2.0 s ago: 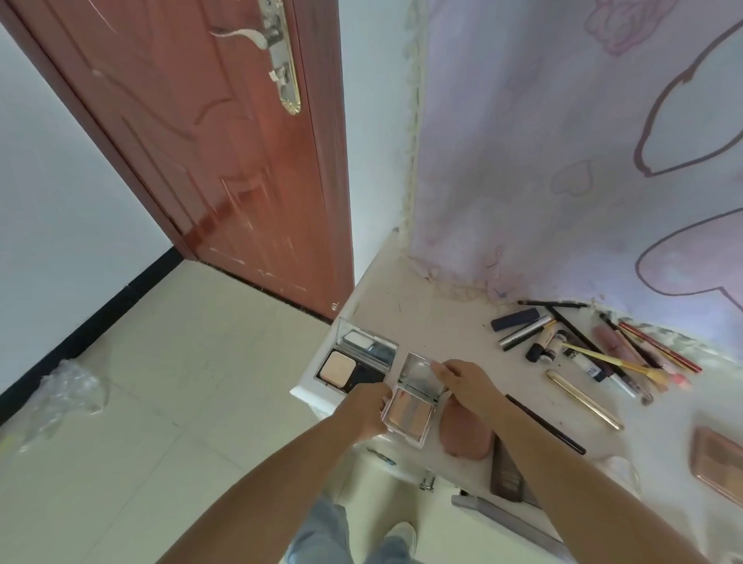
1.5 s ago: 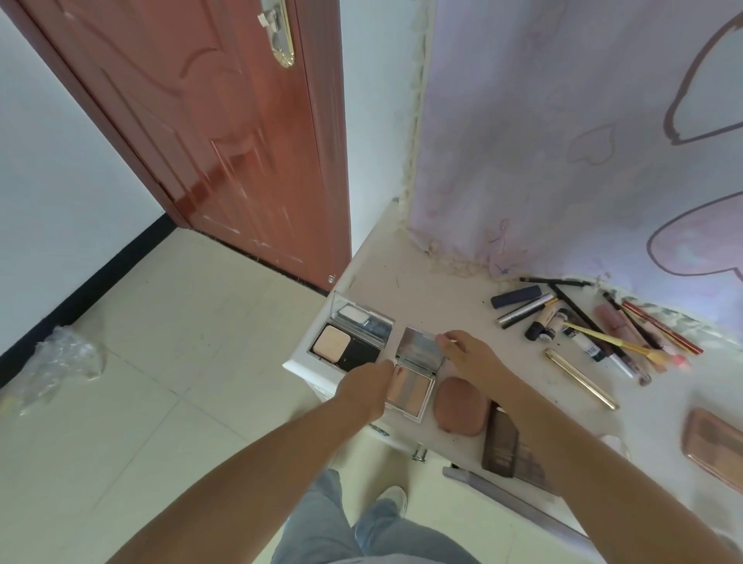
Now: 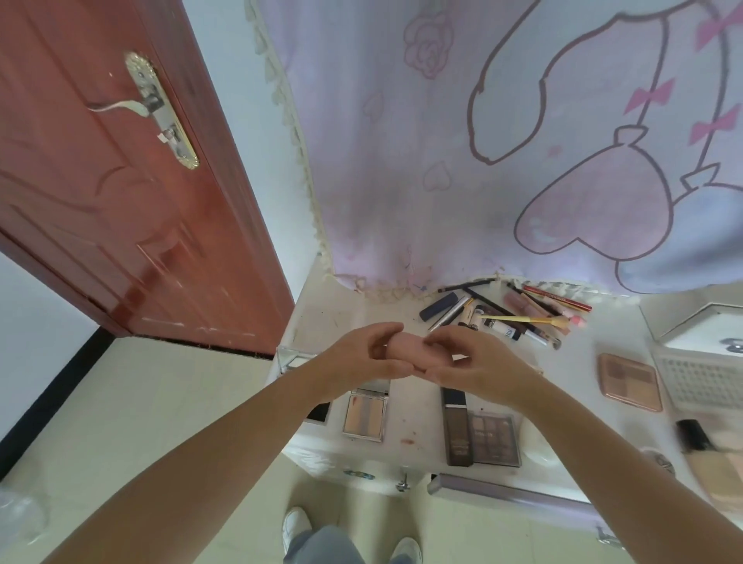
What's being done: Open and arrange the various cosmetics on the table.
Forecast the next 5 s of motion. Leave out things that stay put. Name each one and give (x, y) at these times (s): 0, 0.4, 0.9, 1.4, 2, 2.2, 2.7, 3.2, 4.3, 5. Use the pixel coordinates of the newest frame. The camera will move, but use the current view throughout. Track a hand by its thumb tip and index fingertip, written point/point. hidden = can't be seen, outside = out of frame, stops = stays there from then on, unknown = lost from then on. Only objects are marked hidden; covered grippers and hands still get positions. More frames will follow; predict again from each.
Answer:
round pink powder compact: (416, 352) (421, 352) (422, 363) (415, 413) (414, 408) (414, 409) (421, 414) stops
dark brown square foundation bottle: (457, 434) (457, 434) (457, 434) (457, 434) (457, 434) (457, 434) (456, 436) (477, 412) (371, 156) (426, 238)
black square bottle cap: (454, 395) (454, 395) (454, 395) (454, 395) (454, 395) (454, 395) (472, 381) (489, 368) (674, 128) (484, 217)
left hand: (409, 371)/(403, 325) (412, 376)/(410, 321) (406, 393)/(419, 343) (405, 453)/(401, 423) (402, 435)/(396, 419) (398, 436)/(394, 415) (395, 429)/(390, 413) (428, 399)/(428, 386) (374, 168)/(360, 165) (433, 262)/(419, 235)
right hand: (417, 374)/(415, 341) (434, 382)/(422, 343) (437, 341)/(426, 337) (427, 364)/(425, 378) (425, 358)/(425, 370) (433, 363)/(431, 369) (430, 392)/(450, 378) (477, 375)/(477, 351) (605, 160)/(611, 132) (448, 241)/(450, 215)

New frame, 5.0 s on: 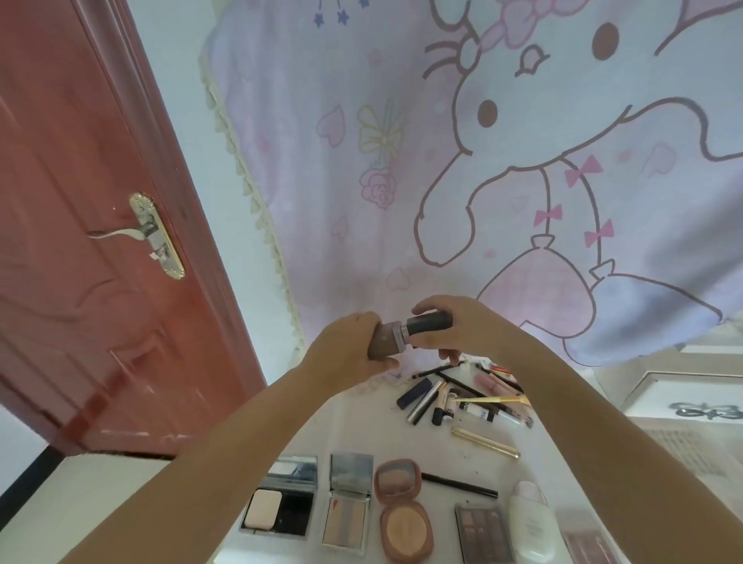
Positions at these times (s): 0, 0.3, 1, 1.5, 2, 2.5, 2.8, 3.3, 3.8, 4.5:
dark brown square foundation bottle: (387, 340) (379, 359) (404, 395) (424, 453) (437, 511) stops
black square bottle cap: (430, 322) (419, 338) (440, 365) (455, 417) (446, 488) stops
dark nine-pan eyeshadow palette: (483, 534) (483, 534) (483, 534) (483, 534) (483, 534) (483, 534) (477, 534) (504, 483) (453, 351) (396, 321)
left hand: (397, 358)/(383, 334) (394, 390)/(377, 350) (411, 406)/(405, 378) (421, 467)/(411, 429) (380, 534)/(390, 512) (389, 525)/(394, 512) (383, 537)/(390, 516) (407, 514)/(405, 476) (434, 376)/(423, 312) (378, 353)/(380, 283)
right hand: (406, 340)/(406, 317) (397, 354)/(397, 334) (414, 380)/(425, 358) (436, 438)/(447, 396) (444, 513)/(425, 464) (434, 514)/(423, 454) (475, 550)/(458, 487) (502, 519)/(499, 479) (444, 381)/(444, 346) (396, 336)/(387, 307)

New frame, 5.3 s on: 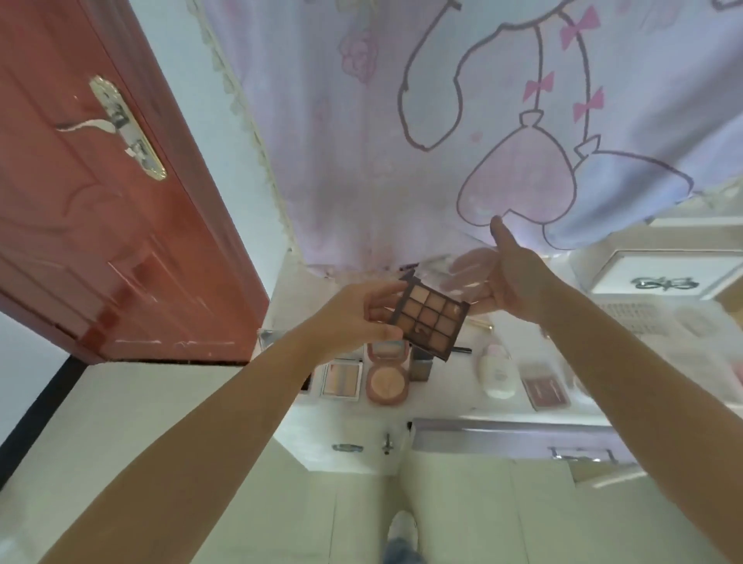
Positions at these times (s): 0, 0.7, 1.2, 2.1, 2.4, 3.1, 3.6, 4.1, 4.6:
dark nine-pan eyeshadow palette: (430, 317) (466, 420) (463, 383) stops
white oval bottle: (497, 371) (497, 371) (497, 371) (500, 372) (509, 362) (551, 292) (532, 299) (532, 317) (528, 319)
left hand: (393, 337)/(416, 287) (447, 440)/(439, 419) (440, 406)/(426, 393) (484, 393)/(473, 380) (499, 385)/(478, 367) (504, 299)/(518, 302) (506, 321)/(494, 306) (508, 333)/(496, 322) (504, 331)/(499, 323)
right hand: (486, 217)/(447, 272) (474, 362)/(469, 369) (461, 342)/(458, 350) (511, 371)/(482, 357) (504, 360)/(503, 355) (527, 281)/(534, 297) (510, 266)/(502, 290) (518, 317)/(508, 298) (515, 312)/(490, 295)

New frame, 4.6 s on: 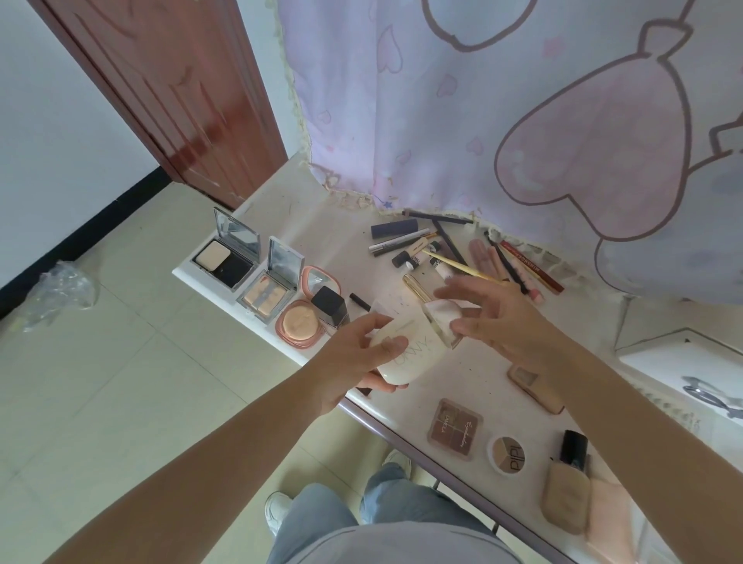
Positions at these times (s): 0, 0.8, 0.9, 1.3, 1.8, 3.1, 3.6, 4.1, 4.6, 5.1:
white oval bottle: (416, 344) (409, 391) stops
clear four-pan eyeshadow palette: (454, 428) (454, 428) (454, 428) (454, 428) (447, 421) (521, 247) (560, 217) (542, 236) (531, 279) (499, 338)
left hand: (405, 341)/(406, 328) (401, 413)/(399, 390) (395, 412)/(390, 391) (393, 406)/(377, 397) (397, 387)/(395, 372) (494, 263)/(498, 224) (527, 229)/(530, 193) (505, 248)/(514, 213) (487, 287)/(507, 239) (457, 342)/(497, 291)
right hand: (449, 326)/(433, 289) (439, 376)/(423, 354) (434, 376)/(419, 359) (437, 363)/(435, 342) (445, 445)/(444, 386) (514, 285)/(541, 240) (552, 275)/(573, 238) (544, 292)/(560, 253) (566, 301)/(565, 281) (595, 280)/(548, 310)

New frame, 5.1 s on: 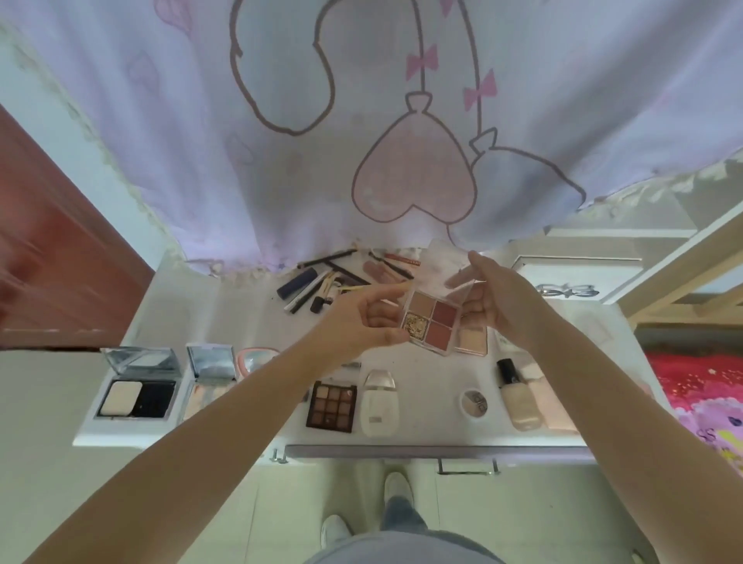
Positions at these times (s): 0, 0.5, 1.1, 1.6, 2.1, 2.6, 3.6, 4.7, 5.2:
clear four-pan eyeshadow palette: (430, 321) (421, 416) (436, 424) (448, 424) stops
small round concealer pot: (472, 404) (472, 404) (472, 404) (477, 409) (474, 386) (504, 388) (503, 373) (474, 436) (472, 422)
clear round lid with black lettering: (474, 402) (474, 402) (474, 402) (480, 409) (470, 390) (504, 389) hidden (499, 385) (476, 393)
left hand: (405, 340)/(411, 291) (413, 433)/(407, 408) (399, 448)/(409, 442) (416, 442)/(407, 436) (466, 399)/(434, 380) (536, 378)/(472, 387) (539, 367)/(469, 351) (452, 415)/(478, 434) (442, 419)/(481, 426)
right hand: (460, 256)/(447, 287) (444, 362)/(443, 379) (430, 370)/(430, 379) (479, 417)/(460, 401) (458, 373)/(456, 395) (467, 364)/(491, 407) (473, 362)/(472, 388) (489, 398)/(481, 375) (476, 398)/(459, 379)

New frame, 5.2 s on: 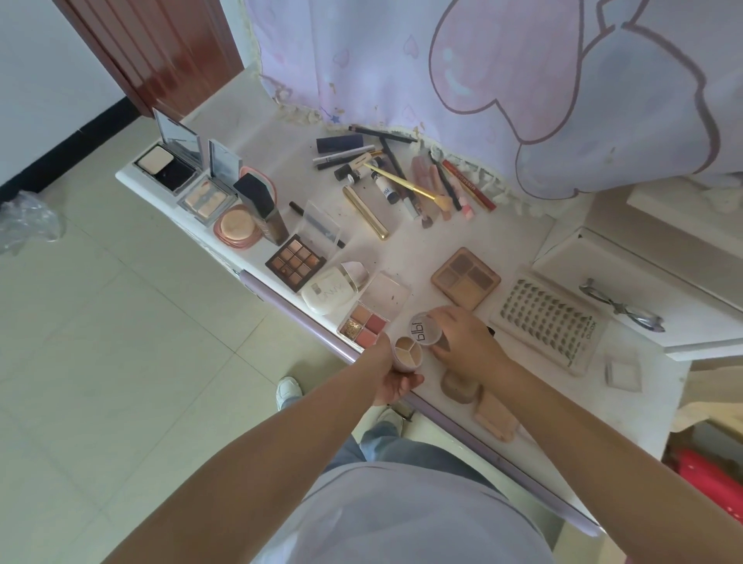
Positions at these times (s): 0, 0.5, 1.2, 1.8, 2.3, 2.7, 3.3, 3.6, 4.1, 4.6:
beige foundation bottle with black cap: (461, 384) (467, 370) (486, 280) (494, 287) (466, 301) (456, 305) (438, 314) (435, 315) (437, 316) (442, 323)
left hand: (383, 333)/(412, 361) (397, 349)/(393, 367) (461, 313)/(463, 265) (497, 315)/(481, 296) (471, 323)/(451, 290) (460, 320)/(443, 274) (419, 349)/(409, 312) (420, 348)/(407, 313) (419, 354)/(407, 318) (424, 358)/(411, 326)
right hand: (429, 339)/(427, 314) (470, 324)/(483, 332) (517, 225)/(502, 265) (522, 226)/(530, 274) (493, 255)/(498, 288) (475, 278)/(478, 297) (462, 322)/(463, 298) (460, 322)/(455, 300) (459, 315)/(457, 296) (464, 321)/(457, 308)

